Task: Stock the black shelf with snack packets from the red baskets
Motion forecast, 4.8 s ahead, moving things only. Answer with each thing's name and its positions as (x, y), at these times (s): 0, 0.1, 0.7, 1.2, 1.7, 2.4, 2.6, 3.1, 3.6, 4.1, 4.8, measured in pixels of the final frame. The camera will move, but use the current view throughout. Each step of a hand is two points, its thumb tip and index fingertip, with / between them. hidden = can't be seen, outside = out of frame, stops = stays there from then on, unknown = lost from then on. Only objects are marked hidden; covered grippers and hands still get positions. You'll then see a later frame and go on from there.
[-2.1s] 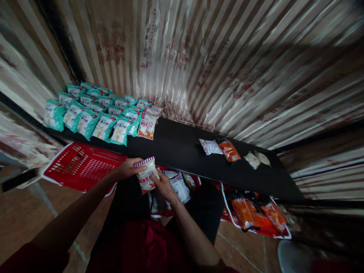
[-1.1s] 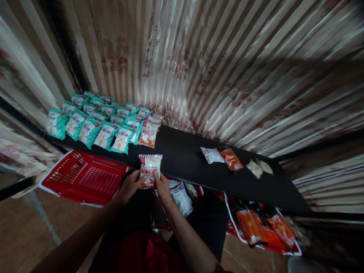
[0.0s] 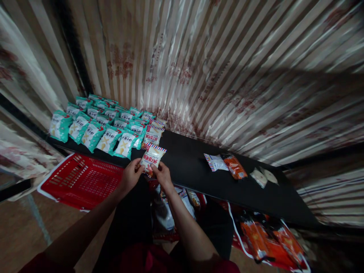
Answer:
white and orange snack packet with striped edges: (152, 159) (152, 157) (151, 147) (149, 145) (148, 145) (148, 144) (148, 144) (147, 144) stops
left hand: (144, 166)/(142, 160) (143, 166)/(141, 160) (143, 169)/(145, 159) (142, 168)/(146, 157) (142, 167)/(145, 158) (142, 166)/(145, 158) (142, 166)/(145, 157) (142, 166)/(146, 157) (142, 166)/(146, 156) (148, 156)/(151, 147) (147, 154)/(148, 144)
right hand: (152, 165)/(152, 163) (152, 164)/(152, 161) (150, 154)/(151, 152) (149, 152)/(154, 146) (150, 154)/(156, 147) (150, 154)/(156, 147) (149, 155)/(155, 147) (148, 153)/(154, 147) (150, 151)/(154, 145) (158, 143)/(161, 139) (157, 139)/(159, 136)

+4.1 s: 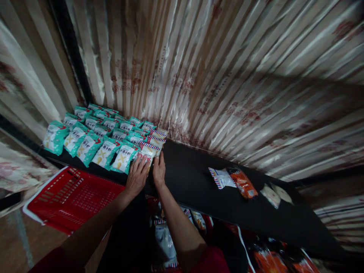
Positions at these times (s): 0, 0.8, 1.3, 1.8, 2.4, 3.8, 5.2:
white and orange snack packet with striped edges: hidden hidden hidden hidden hidden (169, 241) (181, 247)
left hand: (147, 172)/(151, 162) (146, 169)/(147, 158) (147, 169)/(148, 159) (148, 169)/(148, 159) (148, 170)/(149, 159) (160, 232)/(166, 221) (179, 226)/(176, 227)

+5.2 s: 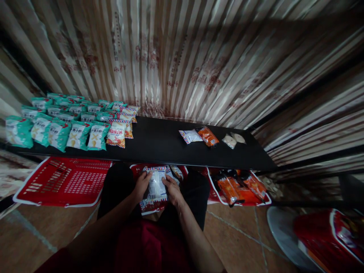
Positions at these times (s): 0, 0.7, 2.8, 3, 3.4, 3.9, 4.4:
white and orange snack packet with striped edges: (156, 185) (154, 180) (159, 159) (158, 157) (153, 154) (151, 153) (152, 148)
right hand: (162, 177)/(160, 176) (157, 188)/(156, 181) (162, 173)/(162, 160) (162, 176)/(160, 159) (153, 176)/(151, 160) (160, 161)/(163, 154) (156, 155)/(155, 155)

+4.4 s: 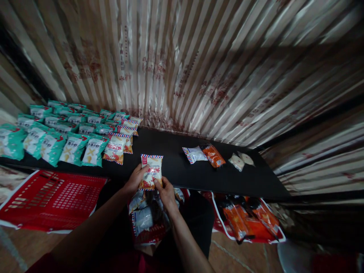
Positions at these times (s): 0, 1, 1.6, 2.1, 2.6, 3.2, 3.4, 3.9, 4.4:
white and orange snack packet with striped edges: (151, 171) (152, 149) (152, 137) (150, 132) (149, 128) (147, 128) stops
left hand: (150, 165)/(150, 165) (148, 152)/(146, 148) (148, 149)/(149, 141) (149, 144)/(150, 137) (149, 142)/(149, 134) (149, 141)/(149, 134) (149, 142)/(149, 134) (150, 149)/(153, 143) (154, 178)/(160, 171)
right hand: (155, 180)/(154, 177) (155, 155)/(153, 157) (155, 143)/(154, 145) (153, 136)/(152, 138) (151, 133)/(153, 131) (151, 132)/(152, 130) (151, 132)/(153, 131) (156, 141)/(157, 137) (160, 170)/(157, 163)

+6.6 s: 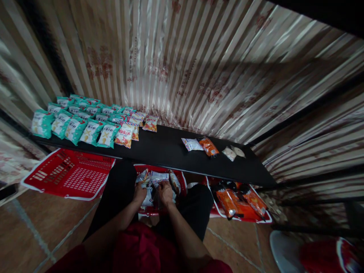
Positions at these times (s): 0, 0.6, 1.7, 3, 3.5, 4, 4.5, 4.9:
white and orange snack packet with striped edges: (145, 179) (146, 178) (151, 178) (153, 170) (155, 166) (156, 165) (158, 165) (159, 163)
right hand: (162, 187)/(158, 185) (161, 185)/(158, 183) (158, 178)/(157, 178) (159, 179)/(159, 171) (158, 178)/(160, 170) (160, 177)/(161, 167) stops

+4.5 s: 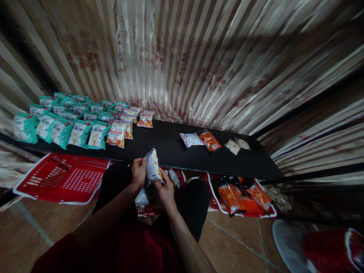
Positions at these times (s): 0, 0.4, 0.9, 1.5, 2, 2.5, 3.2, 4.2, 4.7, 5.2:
white and orange snack packet with striped edges: (152, 166) (152, 165) (150, 167) (147, 165) (144, 164) (142, 162) (151, 151) (149, 144) (149, 136) (149, 130)
left hand: (145, 158)/(144, 160) (144, 158)/(146, 161) (145, 158)/(147, 161) (147, 157)/(146, 160) (143, 156)/(143, 158) (141, 155)/(143, 156) (146, 155)/(145, 152) (145, 149)/(143, 146) (144, 144)/(142, 140) (143, 143)/(143, 136)
right hand: (156, 181)/(157, 168) (156, 182)/(155, 168) (154, 183)/(151, 168) (149, 182)/(145, 169) (153, 170)/(156, 163) (144, 166)/(144, 164) (151, 155)/(152, 154) (149, 149)/(150, 148) (148, 141)/(149, 140) unknown

